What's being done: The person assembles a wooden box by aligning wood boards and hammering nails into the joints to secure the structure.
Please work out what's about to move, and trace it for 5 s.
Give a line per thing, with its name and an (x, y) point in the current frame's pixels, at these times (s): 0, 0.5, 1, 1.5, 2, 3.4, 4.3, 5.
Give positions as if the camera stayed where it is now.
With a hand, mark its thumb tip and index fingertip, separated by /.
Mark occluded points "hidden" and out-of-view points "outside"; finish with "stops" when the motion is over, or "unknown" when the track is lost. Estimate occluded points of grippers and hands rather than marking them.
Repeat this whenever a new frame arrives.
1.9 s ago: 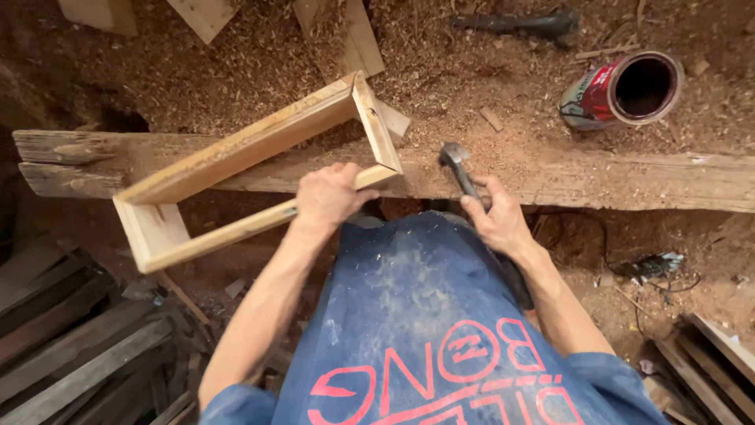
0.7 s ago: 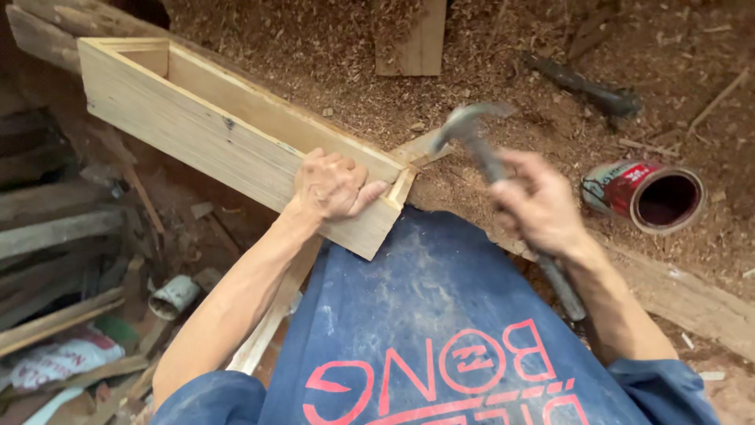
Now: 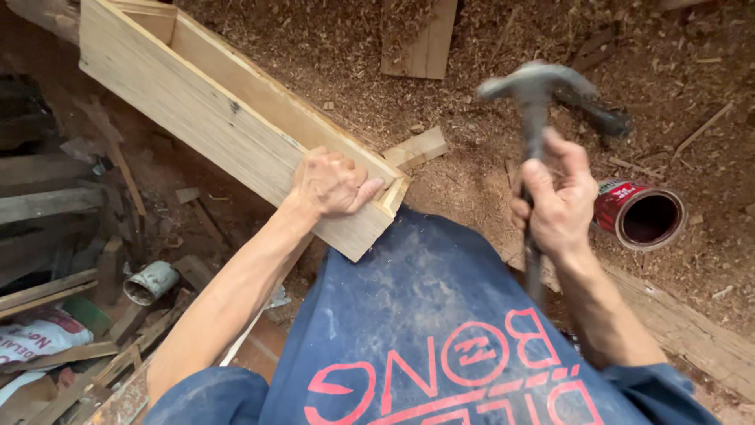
long open wooden box: (242, 118) (230, 110) (245, 121) (230, 107) (229, 112) (205, 178) (242, 173) (265, 188)
claw hammer: (534, 153) (496, 192) (503, 182) (492, 163) (496, 162) (481, 191) (479, 206) (455, 268)
left hand: (380, 178)/(350, 183) (376, 156)/(347, 164) (272, 148)/(270, 146) (234, 113)/(242, 131) (291, 136)/(297, 145) (341, 202)/(288, 193) (352, 208)/(356, 206) (372, 224)/(389, 208)
right hand: (506, 180)/(511, 157) (483, 194)/(484, 172) (470, 187)/(475, 172) (479, 179)/(485, 166) (481, 176)/(489, 162) (463, 182)/(473, 170) (467, 202)/(490, 180) (448, 264)/(459, 251)

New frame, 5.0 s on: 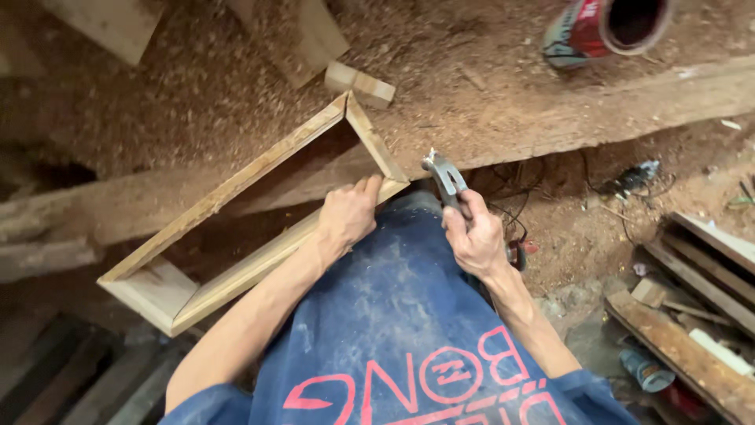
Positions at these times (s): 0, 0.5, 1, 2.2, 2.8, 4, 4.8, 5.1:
long open wooden box: (254, 215) (249, 214) (253, 198) (209, 175) (209, 175) (208, 187) (197, 202) (196, 201)
claw hammer: (462, 210) (485, 133) (473, 141) (473, 141) (473, 141) (440, 201) (409, 214) (406, 213)
small metal nail: hidden hidden hidden hidden (415, 193) (362, 182) (360, 187) (358, 187)
left hand: (366, 205)/(374, 182) (359, 217)/(369, 193) (366, 230)/(374, 202) (386, 203)/(374, 185) (405, 189)/(405, 183) (363, 185)/(362, 181) (360, 189)/(359, 185) (360, 189)/(358, 186)
right hand: (447, 206)/(454, 189) (519, 128)/(524, 112) (574, 113)/(578, 107) (577, 107)/(579, 103) (420, 193)/(423, 193) (442, 207)/(434, 189) (413, 222)/(408, 196) (412, 221)/(406, 199)

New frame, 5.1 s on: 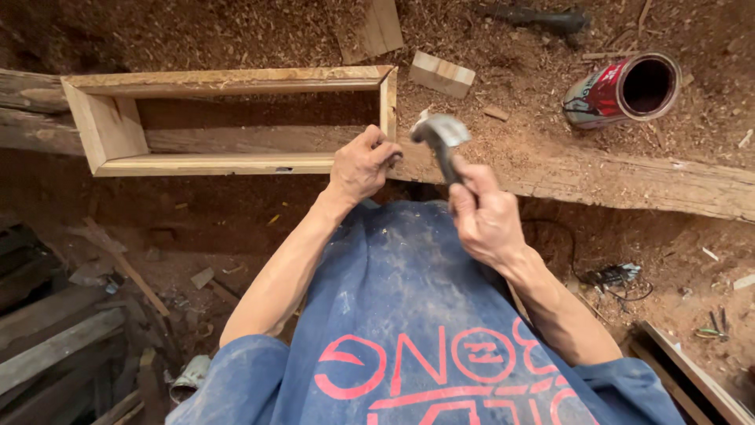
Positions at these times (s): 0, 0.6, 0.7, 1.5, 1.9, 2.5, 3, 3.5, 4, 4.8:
long open wooden box: (232, 122) (235, 125) (233, 127) (232, 122) (238, 128) (241, 125) (241, 124) (235, 118) (238, 118) (245, 112)
claw hammer: (454, 177) (444, 194) (460, 179) (451, 185) (440, 198) (459, 185) (468, 175) (456, 183) (443, 195) (464, 191)
small metal nail: (396, 155) (397, 160) (394, 162) (390, 160) (393, 164) (393, 166) (392, 166) (390, 159) (391, 159) (433, 185)
left hand: (398, 158)/(397, 153) (394, 161)/(396, 156) (389, 163)/(394, 158) (392, 164)/(394, 159) (388, 164)/(391, 162) (394, 164)/(396, 161) (392, 163)/(393, 161) (390, 160)/(392, 155) (390, 163)/(392, 159) (431, 184)/(432, 179)
right hand: (453, 192)/(453, 167) (445, 198)/(445, 178) (454, 194)/(455, 173) (445, 197)/(447, 174) (431, 203)/(430, 177) (449, 192)/(452, 168) (455, 188)/(462, 162) (447, 186)/(449, 160) (442, 187)/(448, 169) (434, 190)/(442, 172)

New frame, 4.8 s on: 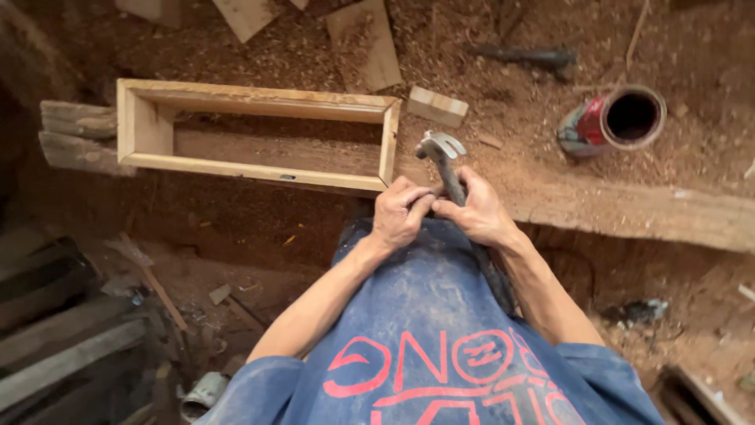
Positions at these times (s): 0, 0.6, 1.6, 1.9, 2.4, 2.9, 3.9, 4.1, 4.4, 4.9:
long open wooden box: (256, 133) (261, 137) (243, 145) (265, 154) (238, 154) (264, 148) (240, 133) (242, 128) (249, 125) (250, 130)
claw hammer: (462, 203) (512, 195) (502, 206) (499, 185) (492, 177) (469, 178) (432, 96) (435, 58) (422, 120) (431, 134)
small metal nail: (433, 198) hidden hidden hidden hidden (450, 196) (289, 167) (288, 169) (289, 169) (289, 176)
left hand: (431, 198)/(432, 193) (323, 190)/(298, 163) (328, 127)/(294, 133) (336, 128)/(304, 142) (320, 133)/(300, 123) (453, 205)/(448, 195) (292, 164)/(293, 165) (290, 166)/(289, 168) stops
right hand: (434, 203)/(441, 186) (486, 197)/(500, 187) (476, 197)/(487, 192) (476, 190)/(484, 184) (478, 185)/(484, 177) (453, 193)/(457, 181) (407, 76)/(401, 74) (420, 34)/(415, 28) (401, 112)/(394, 109) (405, 117)/(400, 111)

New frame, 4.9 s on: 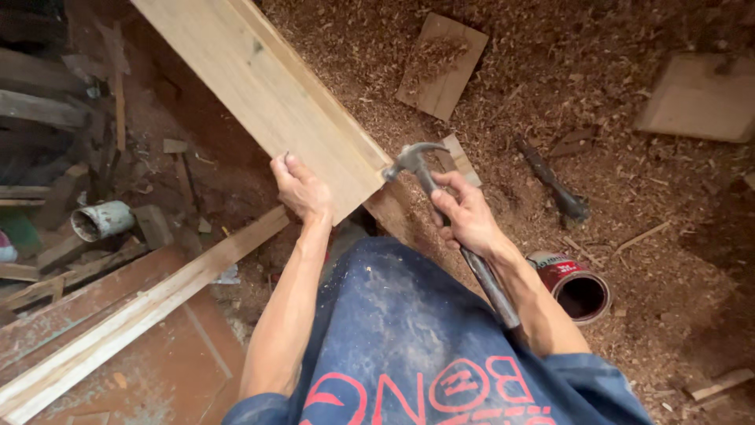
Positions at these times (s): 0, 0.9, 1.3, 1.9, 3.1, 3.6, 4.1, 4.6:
long open wooden box: (269, 94) (276, 87) (280, 92) (288, 100) (264, 97) (266, 109) (266, 105) (251, 91)
claw hammer: (451, 222) (479, 258) (484, 227) (444, 197) (478, 210) (447, 227) (459, 231) (486, 224)
small metal nail: (285, 157) (384, 141) (386, 140) (385, 147) (378, 167) (375, 181) (376, 198) (376, 198)
left hand: (292, 155)/(291, 151) (386, 143)/(382, 140) (389, 144)/(388, 139) (396, 150)/(391, 147) (379, 177)/(380, 149) (383, 175)/(379, 174) (381, 172)/(377, 167) (380, 167)/(360, 171)
right hand: (438, 192)/(436, 174) (466, 232)/(466, 214) (466, 207)/(470, 178) (429, 178)/(424, 157) (473, 178)/(475, 160) (432, 213)/(435, 185) (448, 208)/(453, 185) (475, 201)/(475, 185)

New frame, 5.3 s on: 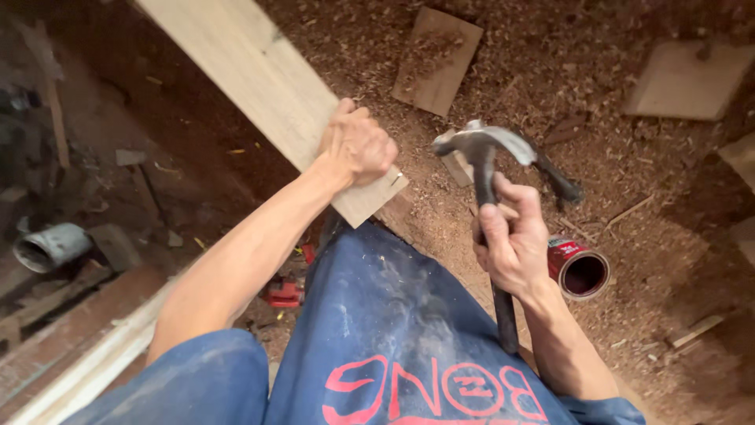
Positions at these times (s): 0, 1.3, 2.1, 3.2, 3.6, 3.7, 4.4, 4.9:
long open wooden box: (265, 83) (287, 77) (296, 79) (296, 75) (287, 47) (265, 60) (265, 89) (263, 76)
claw hammer: (492, 218) (668, 208) (490, 229) (502, 223) (498, 228) (495, 214) (430, 190) (407, 201)
left hand: (387, 142)/(367, 155) (391, 128)/(373, 146) (397, 112)/(390, 106) (382, 79)/(372, 71) (307, 68)/(306, 100) (304, 88)/(302, 104) (326, 106)/(289, 134) (332, 101)/(288, 130)
right hand: (482, 212)/(490, 185) (692, 172)/(657, 177) (478, 213)/(475, 194) (491, 224)/(501, 195) (491, 222)/(501, 196) (486, 209)/(499, 181) (422, 184)/(420, 155) (400, 195)/(398, 173)

